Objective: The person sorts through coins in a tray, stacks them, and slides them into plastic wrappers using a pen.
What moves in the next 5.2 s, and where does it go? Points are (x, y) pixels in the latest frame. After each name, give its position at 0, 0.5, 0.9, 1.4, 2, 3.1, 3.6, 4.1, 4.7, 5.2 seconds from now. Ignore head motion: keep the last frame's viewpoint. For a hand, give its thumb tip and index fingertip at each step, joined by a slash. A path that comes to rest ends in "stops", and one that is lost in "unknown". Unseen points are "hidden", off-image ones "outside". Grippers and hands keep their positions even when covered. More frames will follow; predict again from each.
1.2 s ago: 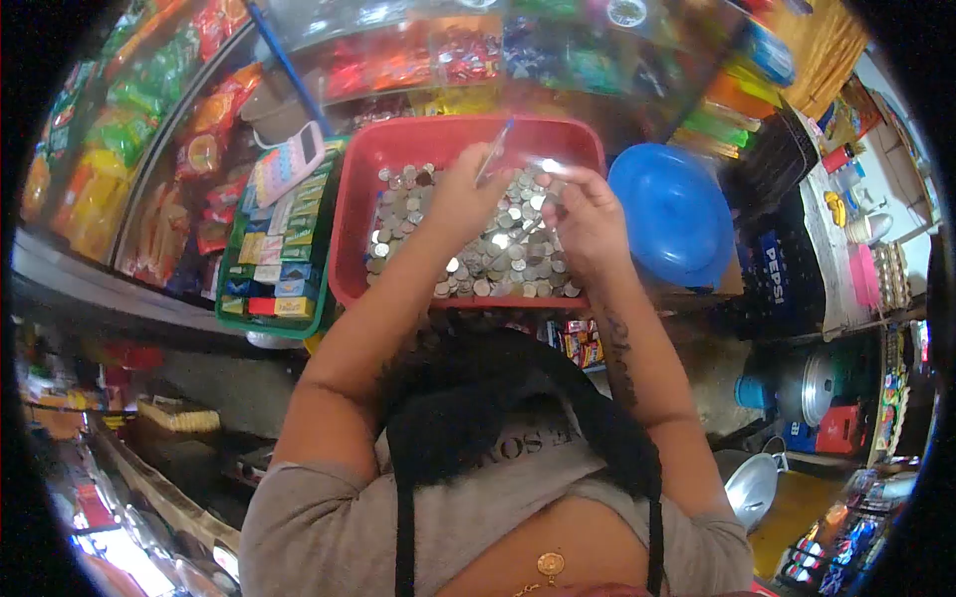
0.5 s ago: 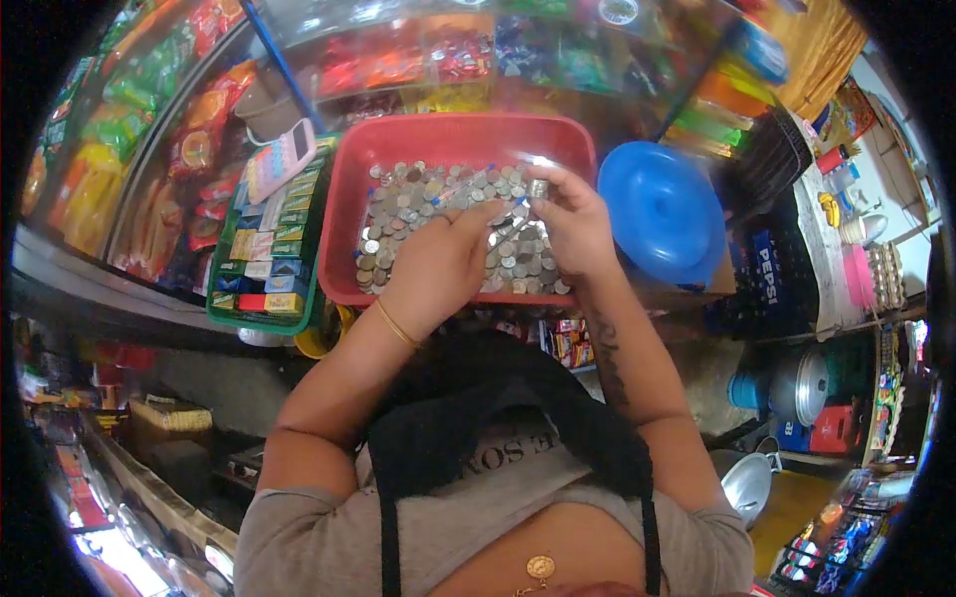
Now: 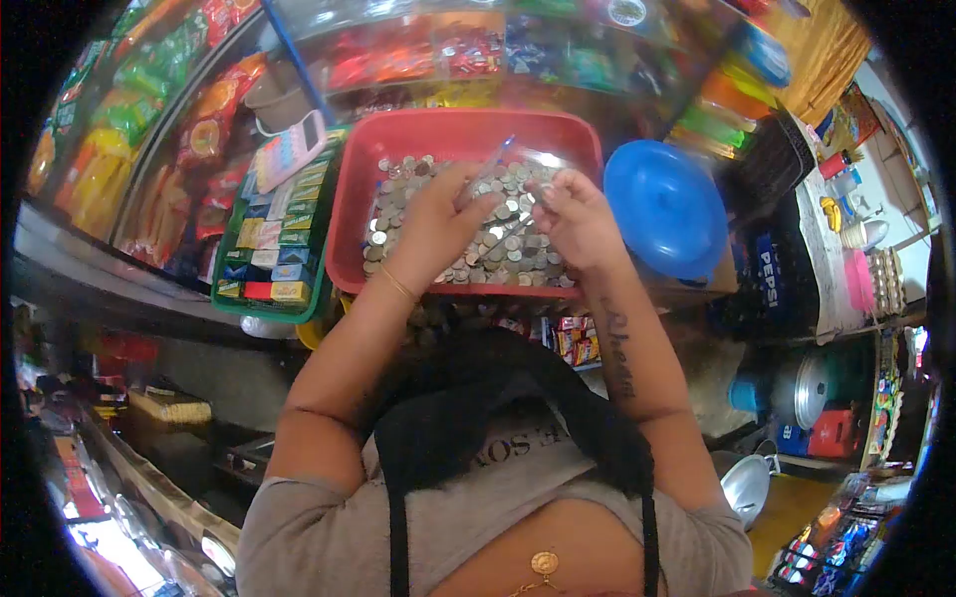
stack of silver coins: (542, 194) (486, 186) (398, 202) (375, 145) hidden hidden hidden (459, 198) (431, 215) (424, 204)
clear pen with blue tip: (491, 161) (409, 173) hidden hidden hidden hidden hidden hidden hidden hidden
clear plastic wrapper: (539, 158) (489, 169) hidden hidden hidden hidden hidden hidden hidden hidden
left hand: (495, 202)/(489, 169) (412, 196)/(402, 173) (382, 217)/(384, 165) (380, 164)/(380, 128) (304, 155)/(307, 153) (514, 212)/(517, 220) (557, 272)/(583, 247) (464, 219)/(466, 195) (434, 232)/(429, 209) (417, 199)/(419, 201)
right hand: (541, 196)/(536, 177) (492, 182)/(479, 172) (403, 202)/(407, 183) (339, 155)/(374, 120) (389, 236)/(385, 230) (527, 283)/(537, 274) (576, 273)/(581, 251) (468, 218)/(472, 197) (440, 204)/(443, 203) (423, 213)/(418, 183)

